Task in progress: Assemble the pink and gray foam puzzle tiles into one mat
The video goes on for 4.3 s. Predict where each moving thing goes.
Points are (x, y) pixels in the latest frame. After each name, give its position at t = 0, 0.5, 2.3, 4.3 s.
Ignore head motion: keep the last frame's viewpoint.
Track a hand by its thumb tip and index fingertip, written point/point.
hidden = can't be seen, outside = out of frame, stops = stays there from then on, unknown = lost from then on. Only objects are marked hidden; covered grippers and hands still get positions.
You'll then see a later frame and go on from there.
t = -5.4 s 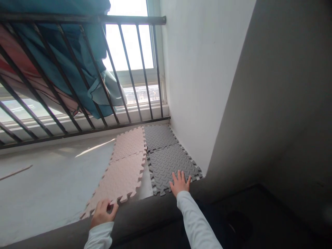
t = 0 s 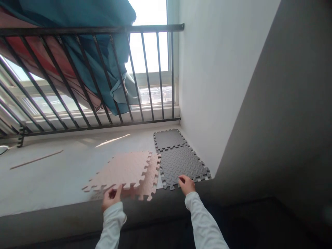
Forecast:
pink foam puzzle tile: (120, 171) (131, 175) (134, 176) (117, 182)
left hand: (119, 185)/(114, 189) (132, 196)/(129, 196) (133, 198)/(129, 197) (118, 200)/(115, 206)
right hand: (180, 181)/(177, 178) (180, 182)/(177, 180) (180, 183)/(177, 181) (175, 190)/(174, 188)

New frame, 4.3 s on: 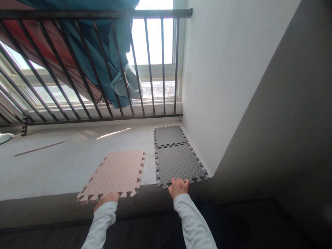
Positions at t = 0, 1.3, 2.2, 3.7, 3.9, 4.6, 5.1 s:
pink foam puzzle tile: (116, 174) hidden (123, 163) hidden hidden hidden hidden
gray foam puzzle tile: (170, 136) (170, 136) (172, 134) hidden (111, 178) (113, 173) (113, 172)
right hand: (173, 185)/(172, 183) (177, 183)/(177, 181) (178, 177)/(184, 172) (182, 176)/(184, 171) (184, 177)/(186, 172) (187, 180)/(188, 175) (186, 180)/(188, 175)

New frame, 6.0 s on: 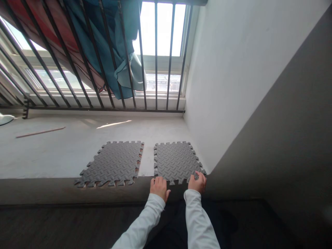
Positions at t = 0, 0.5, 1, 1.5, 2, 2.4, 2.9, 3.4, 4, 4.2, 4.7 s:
gray foam puzzle tile: (176, 161) (177, 162) (177, 162) (146, 154) (116, 161) (118, 160) (105, 162) (109, 164) stops
left hand: (168, 190)/(165, 183) (165, 185)/(157, 179) (165, 184)/(160, 179) (130, 159)/(127, 154) (83, 175)/(80, 173) (87, 177)/(83, 175) (69, 179)/(65, 178) (76, 187)/(71, 186) (77, 186)/(73, 184) stops

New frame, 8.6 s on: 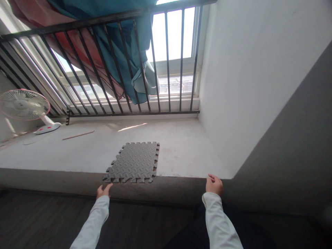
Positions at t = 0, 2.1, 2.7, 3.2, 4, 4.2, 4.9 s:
gray foam puzzle tile: (134, 161) (108, 162) (110, 161) (109, 161) (116, 160) (120, 158) (175, 157)
right hand: (209, 178)/(208, 175) (208, 179)/(207, 175) (207, 178)/(206, 175) (207, 178)/(207, 175) (208, 178)/(207, 175) (207, 178)/(206, 175) (214, 186)/(211, 182)

